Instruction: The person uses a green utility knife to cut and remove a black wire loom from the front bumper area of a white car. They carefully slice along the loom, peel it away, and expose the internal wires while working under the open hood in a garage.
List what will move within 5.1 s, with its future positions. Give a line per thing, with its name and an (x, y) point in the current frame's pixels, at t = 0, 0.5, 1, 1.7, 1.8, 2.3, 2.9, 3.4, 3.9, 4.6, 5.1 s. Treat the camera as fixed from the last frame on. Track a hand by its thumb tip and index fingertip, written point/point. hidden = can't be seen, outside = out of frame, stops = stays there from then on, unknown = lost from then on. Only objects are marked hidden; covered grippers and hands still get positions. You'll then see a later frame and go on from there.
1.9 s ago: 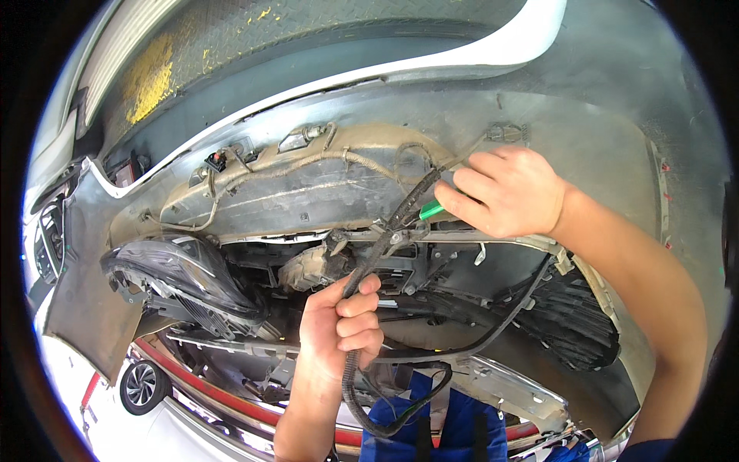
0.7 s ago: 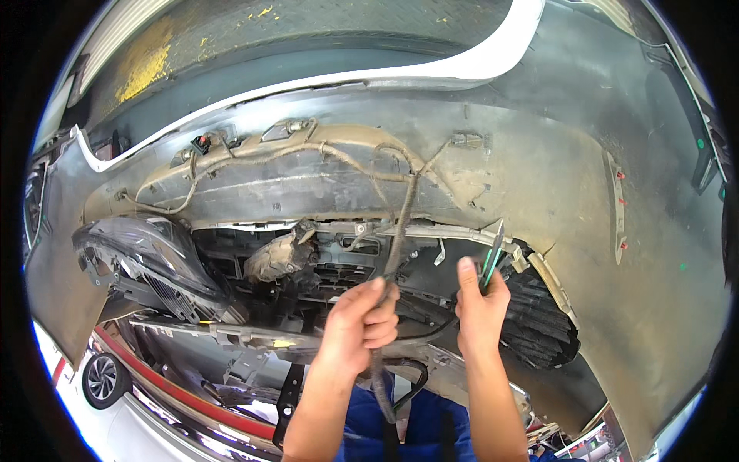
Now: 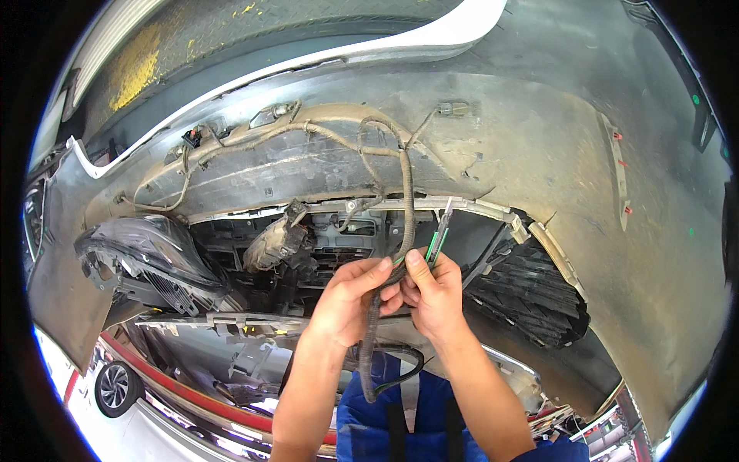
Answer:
green utility knife: (438, 239) (490, 300) (489, 254) (508, 145) (509, 144) (506, 129) (484, 218) (471, 207) (494, 155) (471, 76) (481, 137)
wiring harness with black loom: (404, 254) (451, 264) (414, 247) (373, 240) (373, 233) (366, 219) (416, 250) (446, 235) (482, 181) (472, 126) (475, 185)
left hand: (391, 258)/(399, 274) (454, 283)/(459, 270) (413, 268)/(418, 274) (352, 252)/(358, 263) (348, 252)/(354, 264) (336, 235)/(336, 251) (409, 276)/(421, 280) (449, 244)/(453, 229) (481, 199)/(490, 198) (450, 170)/(464, 171) (454, 193)/(471, 189)
right hand: (412, 250)/(405, 262) (446, 316)/(467, 310) (460, 265)/(466, 281) (473, 187)/(488, 200) (477, 184)/(493, 197) (477, 164)/(491, 174) (445, 234)/(444, 240) (452, 235)/(452, 236) (489, 195)/(491, 180) (471, 108)/(486, 116) (475, 169)/(477, 180)

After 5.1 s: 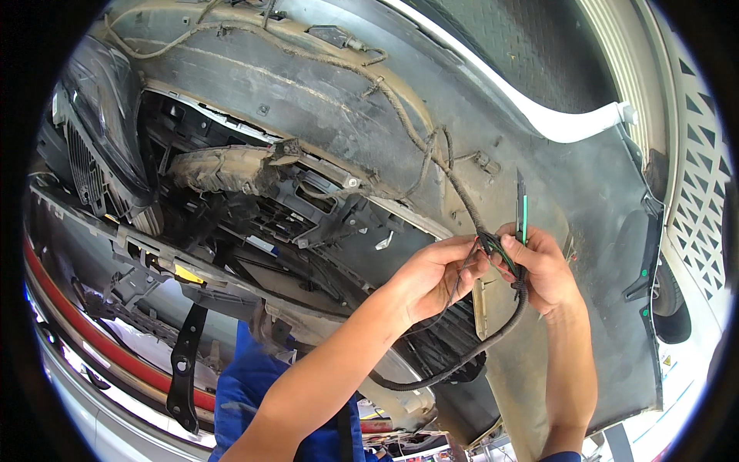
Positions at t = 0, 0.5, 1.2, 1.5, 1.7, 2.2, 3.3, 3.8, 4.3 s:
green utility knife: (522, 216) (481, 240) (481, 239) (495, 235) (501, 230) (502, 233) (407, 252) (445, 257) (493, 239)
wiring harness with black loom: (492, 244) (467, 260) (465, 260) (468, 259) (470, 257) (469, 255) (381, 231) (399, 180) (386, 187)
left hand: (469, 238)/(483, 243) (460, 259)/(461, 261) (465, 253)/(462, 262) (463, 254)/(461, 261) (464, 253)/(463, 259) (464, 256)/(460, 259) (377, 222)/(371, 209) (409, 192)/(405, 179) (375, 184)/(385, 194)
right hand: (504, 235)/(494, 240) (475, 259)/(469, 257) (471, 255)/(461, 260) (477, 255)/(472, 257) (481, 250)/(481, 251) (484, 246)/(483, 249) (406, 259)/(379, 249) (438, 266)/(419, 255) (488, 252)/(472, 241)

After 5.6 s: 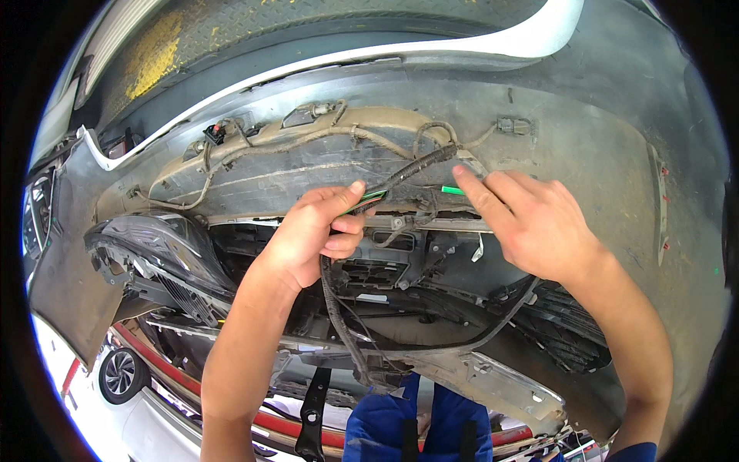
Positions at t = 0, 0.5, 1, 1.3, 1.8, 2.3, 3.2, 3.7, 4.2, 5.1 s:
green utility knife: (455, 191) (438, 192) (437, 190) (433, 190) (435, 188) (444, 172) (458, 146) (520, 146) (456, 195) (439, 221)
wiring harness with black loom: (372, 198) (373, 196) (372, 194) (372, 194) (380, 204) (384, 204) (386, 194) (387, 209) (412, 228) (392, 230)
left hand: (363, 180)/(370, 211) (365, 179)/(367, 212) (362, 177)/(369, 211) (364, 178)/(366, 210) (368, 192)/(375, 223) (366, 200)/(377, 225) (362, 195)/(372, 218) (359, 208)/(369, 230) (384, 230)/(397, 251) (432, 200)/(398, 193)
right hand: (504, 218)/(459, 168) (490, 211)/(444, 168) (489, 211)/(443, 167) (481, 207)/(437, 163) (475, 194)/(430, 162) (479, 176)/(444, 154) (488, 147)/(453, 128) (525, 157)/(522, 141) (455, 173)/(434, 182) (419, 214)/(424, 199)

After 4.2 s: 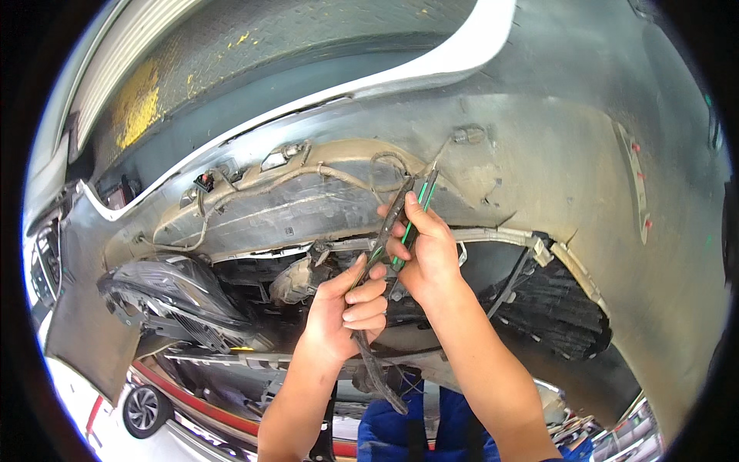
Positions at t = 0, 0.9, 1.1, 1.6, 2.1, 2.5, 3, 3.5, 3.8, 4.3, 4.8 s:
green utility knife: (417, 214) (405, 239) (405, 236) (418, 247) (441, 265) (443, 249) (488, 313) (481, 257) (487, 257) (472, 242) (464, 241)
wiring harness with black loom: (378, 249) (361, 254) (358, 256) (367, 268) (380, 266) (396, 269) (436, 276) (445, 278) (446, 272) (445, 274) (443, 283)
left hand: (354, 255)/(365, 272) (395, 221)/(364, 219) (385, 220)/(355, 223) (393, 238)/(360, 242) (395, 227)/(381, 254) (398, 227)/(391, 256) (425, 231)/(427, 255) (432, 239)/(435, 260) (431, 240)/(440, 248) (443, 254)/(446, 240) (446, 255)/(448, 247)
right hand: (412, 193)/(395, 205) (383, 237)/(389, 221) (378, 244)/(380, 229) (386, 253)/(391, 245) (407, 268)/(411, 278) (408, 244)/(421, 260) (444, 319)/(467, 313) (457, 281)/(461, 273) (468, 268)/(462, 262) (459, 266)/(468, 269) (453, 268)/(457, 270)

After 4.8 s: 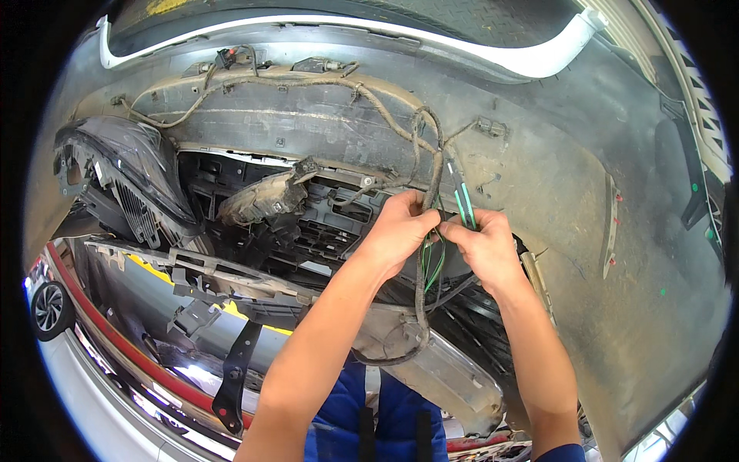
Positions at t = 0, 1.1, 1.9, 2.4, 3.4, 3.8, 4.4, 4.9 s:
green utility knife: (464, 204) (552, 222) (500, 274) (566, 272) (505, 272) (531, 329) (586, 298) (500, 148)
wiring harness with black loom: (427, 240) (431, 241) (429, 242) (439, 235) (436, 234) (430, 231) (433, 215) (466, 205)
left hand: (439, 214)/(441, 210) (456, 227)/(453, 220) (449, 246)/(452, 219) (458, 247)/(457, 224) (449, 229)/(451, 223) (443, 225)/(443, 214) (445, 157)/(447, 169) (471, 185)/(472, 169)
right hand: (446, 226)/(446, 231) (522, 209)/(503, 223) (470, 265)/(461, 260) (571, 253)/(545, 237) (511, 247)/(503, 241) (521, 314)/(509, 312) (569, 284)/(558, 283) (458, 168)/(486, 182)

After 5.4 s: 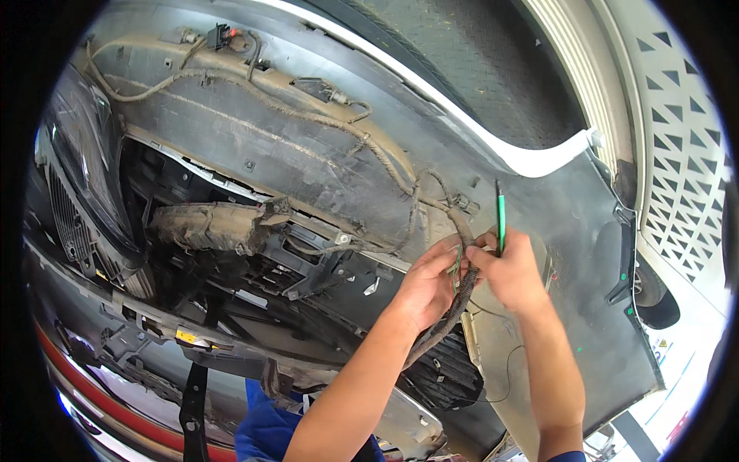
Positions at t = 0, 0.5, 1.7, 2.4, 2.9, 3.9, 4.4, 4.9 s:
green utility knife: (501, 219) (490, 235) (439, 230) (425, 234) (421, 247) (428, 263) (447, 276) (468, 284)
wiring harness with black loom: (468, 268) (461, 270) (380, 251) (374, 261) (373, 272) (389, 289) (397, 300) (395, 305)
left hand: (454, 248)/(466, 236) (456, 244)/(455, 246) (406, 218)/(397, 237) (400, 217)/(383, 224) (388, 230)/(384, 249) (385, 246)/(375, 257) (382, 262)/(372, 274) (397, 311)/(398, 312)
right hand: (470, 251)/(482, 256) (464, 256)/(483, 255) (442, 242)/(434, 244) (417, 226)/(412, 227) (404, 247)/(402, 241) (421, 263)/(404, 252) (447, 269)/(425, 276) (449, 287)/(441, 287)

